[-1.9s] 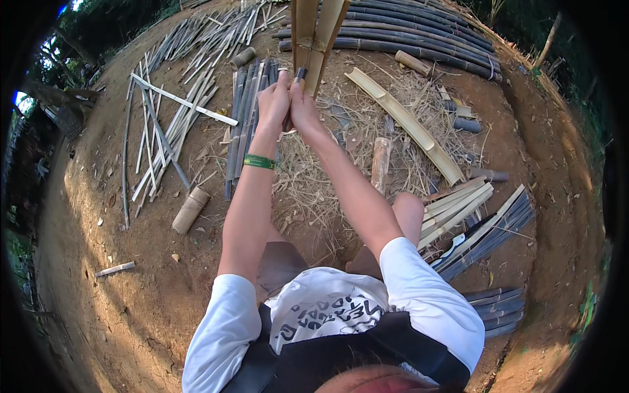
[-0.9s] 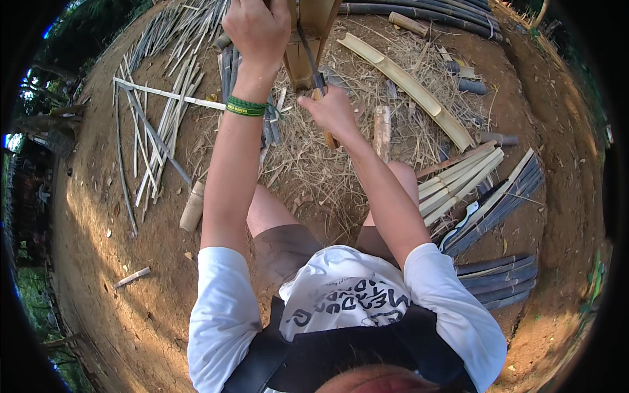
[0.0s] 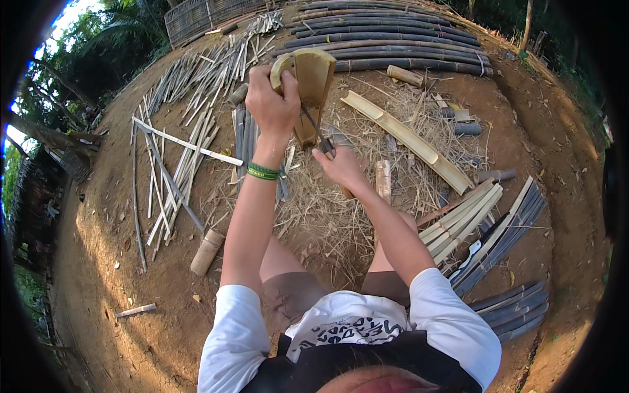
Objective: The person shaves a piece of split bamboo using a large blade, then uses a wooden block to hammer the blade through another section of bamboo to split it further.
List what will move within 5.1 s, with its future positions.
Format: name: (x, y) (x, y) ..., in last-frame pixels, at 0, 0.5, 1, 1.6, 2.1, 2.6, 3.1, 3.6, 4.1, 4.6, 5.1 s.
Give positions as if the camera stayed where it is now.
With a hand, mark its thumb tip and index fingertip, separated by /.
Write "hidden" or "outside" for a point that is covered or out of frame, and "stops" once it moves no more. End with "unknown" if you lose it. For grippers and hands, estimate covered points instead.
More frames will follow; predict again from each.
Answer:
machete with wooden handle: (314, 128) (327, 145) (271, 86) (230, 77) (270, 66) (298, 84) (307, 97) (294, 114) (288, 122) (299, 139) (304, 140)
wooden block: (383, 183) (383, 183) (383, 183) (382, 192) (385, 130) (380, 91) (374, 72) (370, 47) (338, 87) (341, 133) (394, 196)
split bamboo section: (310, 88) (317, 109) (295, 105) (251, 98) (287, 89) (309, 80) (317, 80) (303, 99) (294, 106) (303, 98) (303, 99)
left hand: (289, 68)/(275, 71) (292, 45)/(265, 60) (265, 100)/(266, 113) (226, 128)/(214, 138) (237, 117)/(231, 112) (261, 121)/(259, 113) (277, 130)/(275, 124) (272, 146)/(270, 141) (270, 152)/(266, 150) (286, 166)/(282, 164) (309, 161)/(295, 161)
right hand: (317, 155)/(327, 157) (338, 179)/(350, 186) (282, 100)/(260, 110) (368, 220)/(396, 210) (379, 155)/(387, 143) (375, 106)/(379, 69) (365, 101)/(379, 71) (357, 69)/(379, 37) (336, 97)/(348, 64) (343, 147)/(349, 126) (373, 186)/(383, 173)

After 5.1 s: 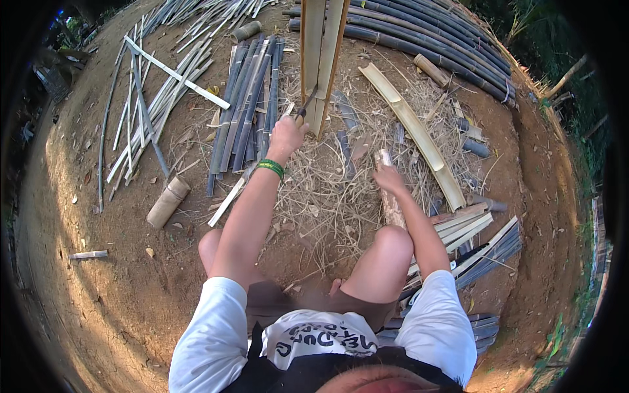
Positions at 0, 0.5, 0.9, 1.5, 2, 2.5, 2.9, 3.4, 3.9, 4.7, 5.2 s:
machete with wooden handle: (308, 101) (315, 127) (319, 150) (330, 126) (328, 167) (391, 116) (417, 109) (382, 119) (387, 124) (368, 162) (367, 164)
split bamboo section: (320, 54) (318, 28) (334, 66) (294, 53) (285, 32) (312, 47) (355, 85) (348, 124) (356, 129) (391, 192) (394, 197)
left hand: (307, 127)/(289, 122) (288, 54)/(267, 51) outside outside outside outside (357, 94)/(342, 84) (361, 125)/(349, 119) (364, 129)/(359, 116) (361, 202)/(388, 197) (360, 215)/(388, 196)
right hand: (368, 173)/(381, 161) (308, 133)/(307, 142) (307, 158)/(314, 163) (319, 140)/(323, 149) (321, 191)/(323, 201) (373, 194)/(365, 197) (391, 257)/(383, 246) (371, 267)/(366, 256) (378, 268)/(372, 260) (366, 308)/(368, 292) (366, 306)/(370, 291)

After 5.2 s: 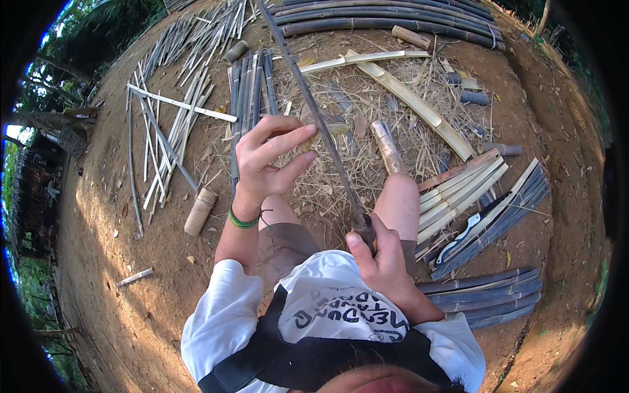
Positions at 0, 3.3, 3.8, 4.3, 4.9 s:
machete with wooden handle: (316, 118) (307, 101) (332, 94) (322, 88) (360, 81)
split bamboo section: (329, 130) (305, 97) (316, 79) (313, 78) (315, 58)
right hand: (346, 237)/(355, 230) (339, 193)/(346, 189) (349, 176)/(358, 175) (347, 159)/(358, 174) (401, 150)/(420, 167)

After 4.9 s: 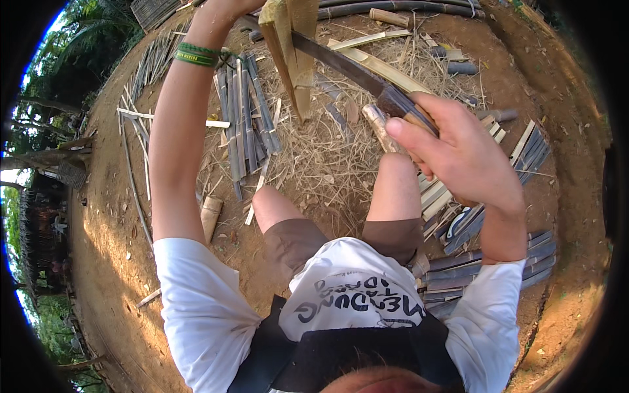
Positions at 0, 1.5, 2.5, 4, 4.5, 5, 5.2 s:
machete with wooden handle: (339, 64) (139, 35) outside (257, 30) (257, 55) (271, 67) (291, 69)
wooden block: (379, 128) (389, 148) outside outside (349, 66) (387, 125) (387, 125)
split bamboo section: (292, 49) (230, 61) (237, 23) (265, 24) (258, 37) (264, 30) (276, 25)
left hand: outside (128, 75)/(127, 79) (184, 47)/(164, 65) (248, 66)/(230, 76) (258, 80)/(242, 87) (268, 66)/(265, 76) (253, 35)/(243, 38)
right hand: (387, 124)/(411, 139) (379, 157)/(400, 140) unknown

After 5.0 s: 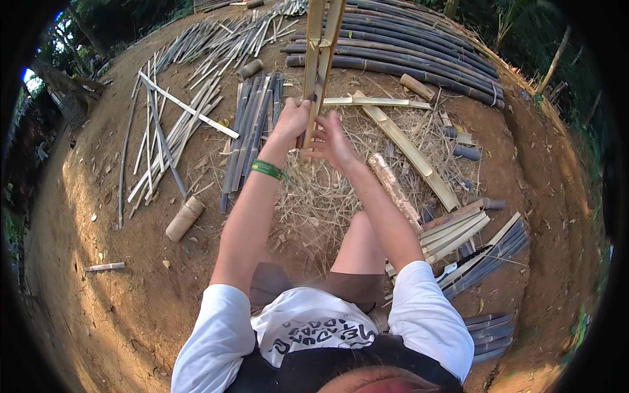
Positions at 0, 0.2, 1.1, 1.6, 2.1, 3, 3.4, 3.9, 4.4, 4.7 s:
machete with wooden handle: (311, 100) (330, 111) (337, 131) (351, 123) (325, 140) (305, 82) (316, 82) (323, 85) (309, 110) (314, 114)
wooden block: (395, 192) (395, 192) (395, 192) (395, 192) (395, 192) (372, 198) (381, 179) (437, 41) (388, 80) (412, 55)
split bamboo section: (319, 64) (334, 65) (331, 85) (344, 79) (339, 89) (305, 87) (318, 78) (327, 81) (309, 85) (321, 92)
left hand: (309, 99)/(302, 106) (314, 66)/(301, 64) outside outside/(328, 9) outside/(329, 8) (275, 105)/(261, 128) (287, 103)/(270, 124) (296, 105)/(278, 124) (289, 122)/(271, 141) (300, 129)/(282, 144)
right hand: (323, 124)/(320, 125) (321, 125)/(320, 129) (325, 165)/(336, 168) (359, 161)/(366, 157) (309, 163)/(317, 172) (376, 232)/(398, 215) (385, 203)/(389, 197) (404, 74)/(421, 54) (379, 117)/(392, 101) (377, 89)/(400, 67)

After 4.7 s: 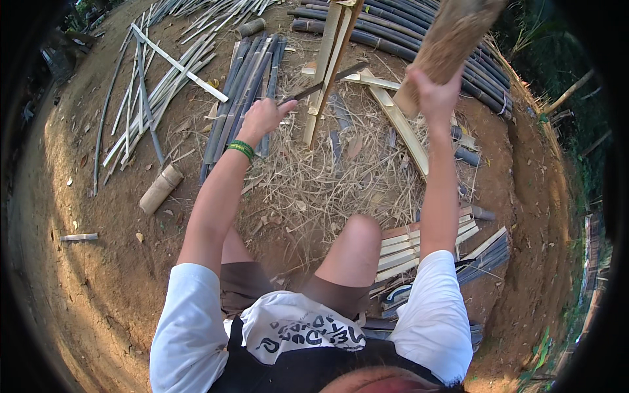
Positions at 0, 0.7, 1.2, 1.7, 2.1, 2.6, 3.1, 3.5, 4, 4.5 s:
machete with wooden handle: (316, 87) (317, 104) (317, 108) (320, 140) (321, 167) (333, 155) (359, 147) (358, 162) (363, 155) (415, 144)
wooden block: (447, 47) (369, 105) (380, 163) (390, 181) stops
split bamboo section: (329, 64) (343, 64) (334, 49) (304, 28) (312, 84) (298, 65) (294, 39) (308, 56) (408, 96) (408, 102)
left hand: (298, 103)/(273, 117) (313, 114)/(291, 123) (312, 119)/(303, 129) (259, 48)/(245, 47) outside outside outside outside unknown
right hand: (405, 76)/(434, 58) (361, 143)/(381, 118) (368, 176)/(383, 161) (312, 141)/(316, 152) (310, 178)/(321, 179) (335, 181)/(341, 180) (343, 174)/(350, 186) (340, 185)/(346, 200) (330, 185)/(341, 180) (363, 154)/(373, 162)

